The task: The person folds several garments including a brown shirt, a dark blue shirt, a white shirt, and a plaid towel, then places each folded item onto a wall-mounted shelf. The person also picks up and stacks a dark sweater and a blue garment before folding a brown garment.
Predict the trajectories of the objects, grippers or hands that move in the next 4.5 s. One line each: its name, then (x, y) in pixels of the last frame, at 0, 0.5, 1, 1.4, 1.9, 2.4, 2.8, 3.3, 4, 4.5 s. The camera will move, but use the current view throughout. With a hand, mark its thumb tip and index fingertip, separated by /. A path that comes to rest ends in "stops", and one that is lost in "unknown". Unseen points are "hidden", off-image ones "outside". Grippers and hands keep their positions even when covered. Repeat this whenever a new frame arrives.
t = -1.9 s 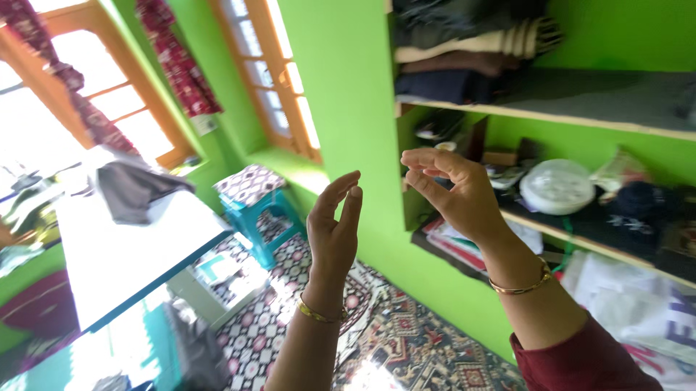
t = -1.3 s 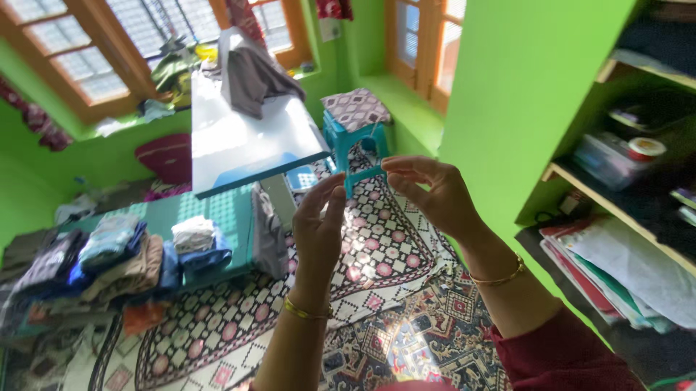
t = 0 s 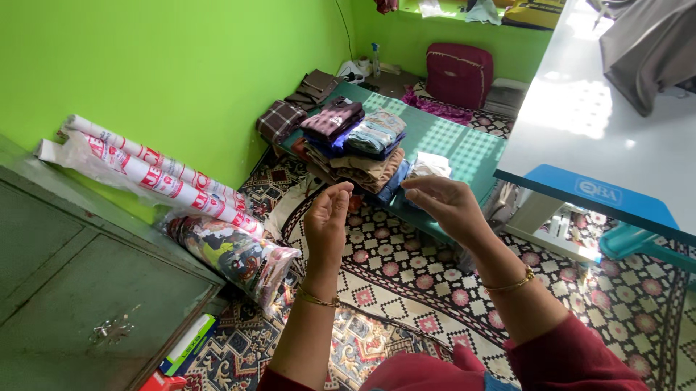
brown plaid folded cloth: (280, 119) (280, 119) (280, 119) (280, 119) (280, 119) (280, 119) (280, 119) (276, 124) (278, 126) (268, 106)
left hand: (344, 193)/(350, 185) (287, 128)/(294, 125) (249, 98)/(254, 97) (226, 88)/(232, 88) (221, 82)/(227, 83) (236, 92)/(241, 93) (252, 114)/(255, 115) (264, 132)/(259, 124) (264, 136)/(260, 129) (251, 110)/(245, 109)
right hand: (411, 194)/(403, 186) (337, 127)/(335, 125) (285, 100)/(283, 103) (256, 88)/(256, 91) (251, 89)/(251, 93) (267, 102)/(266, 105) (275, 120)/(280, 127) (280, 131)/(290, 142) (277, 129)/(284, 138) (273, 105)/(278, 116)

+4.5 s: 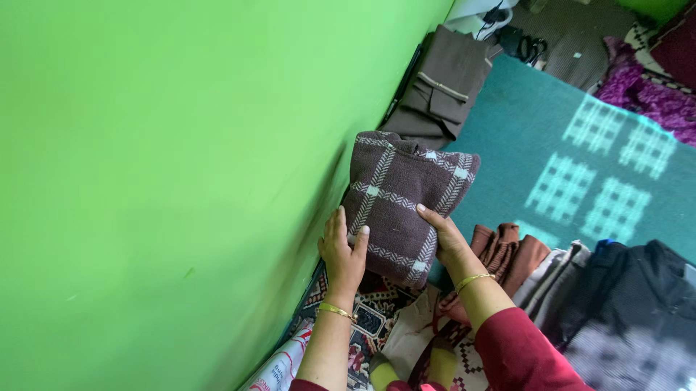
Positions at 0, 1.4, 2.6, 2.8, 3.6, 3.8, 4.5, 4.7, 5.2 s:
brown plaid folded cloth: (407, 204) outside hidden hidden hidden hidden hidden hidden hidden
left hand: (367, 229)/(340, 208) outside/(689, 319) unknown
right hand: (423, 207)/(416, 206) outside unknown

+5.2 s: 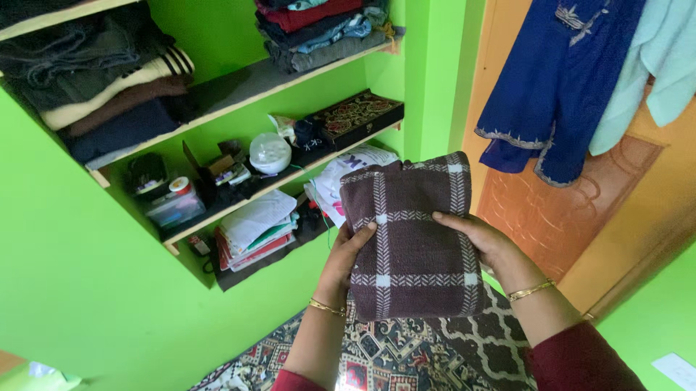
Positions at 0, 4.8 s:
brown plaid folded cloth: (413, 237) outside
left hand: (371, 226)/(368, 214) outside
right hand: (436, 217)/(432, 225) outside

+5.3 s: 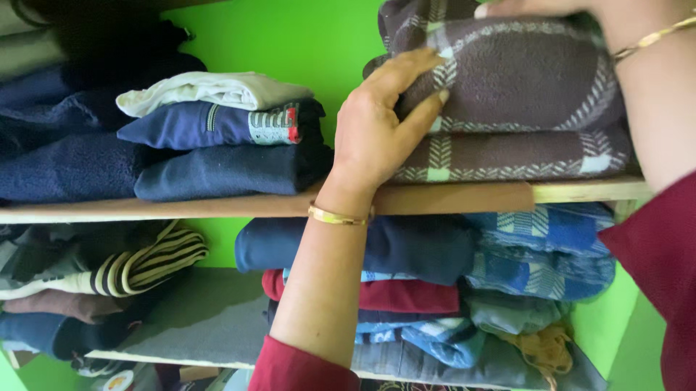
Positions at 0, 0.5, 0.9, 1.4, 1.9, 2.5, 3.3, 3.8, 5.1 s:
brown plaid folded cloth: (511, 74) (472, 45) (472, 45) hidden hidden hidden hidden hidden hidden
left hand: (443, 96)/(439, 56) (400, 130)/(352, 78) (347, 331)/(322, 296) outside unknown

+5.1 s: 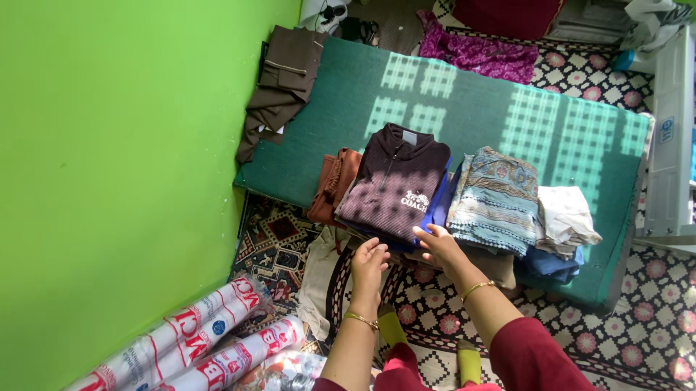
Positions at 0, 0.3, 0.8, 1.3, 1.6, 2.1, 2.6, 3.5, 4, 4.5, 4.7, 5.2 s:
dark Coach half-zip sweater: (396, 185) (391, 184) (386, 181) (386, 190) (421, 231) (577, 343) outside hidden hidden hidden hidden hidden
left hand: (382, 246)/(379, 239) (374, 241)/(363, 236) (366, 238)/(369, 234) (310, 214)/(345, 199) (348, 208)/(378, 202) (505, 291)/(504, 245) outside outside unknown
right hand: (417, 229)/(429, 227) (405, 215)/(425, 223) (397, 204)/(398, 200) (417, 207)/(403, 209) (452, 255)/(437, 241) (625, 353)/(587, 341) outside unknown

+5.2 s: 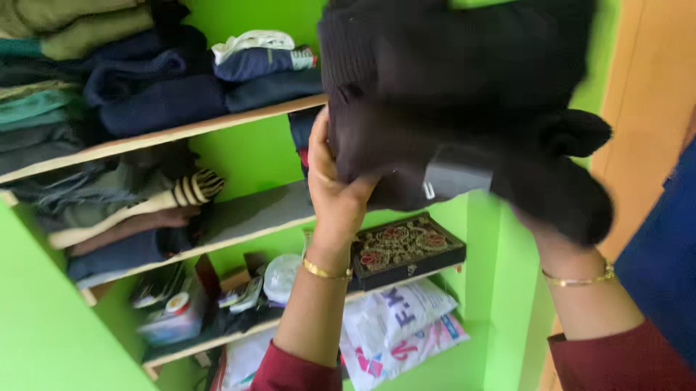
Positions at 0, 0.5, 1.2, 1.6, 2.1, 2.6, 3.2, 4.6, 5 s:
dark Coach half-zip sweater: (457, 109) (429, 60) (386, 65) (383, 70) (368, 75) (369, 79) (368, 79) hidden hidden
left hand: (386, 166)/(336, 104) (349, 48)/(343, 38) (334, 45)/(320, 39) (344, 63)/(333, 63) (344, 80)/(360, 64) (350, 87)/(365, 70) (351, 86)/(363, 72) (325, 64)/(322, 61) (349, 178)/(346, 171)
right hand: (480, 174)/(491, 141) (449, 75)/(460, 51) (408, 61)/(414, 49) (398, 72)/(405, 64) (393, 77)/(409, 75) unknown

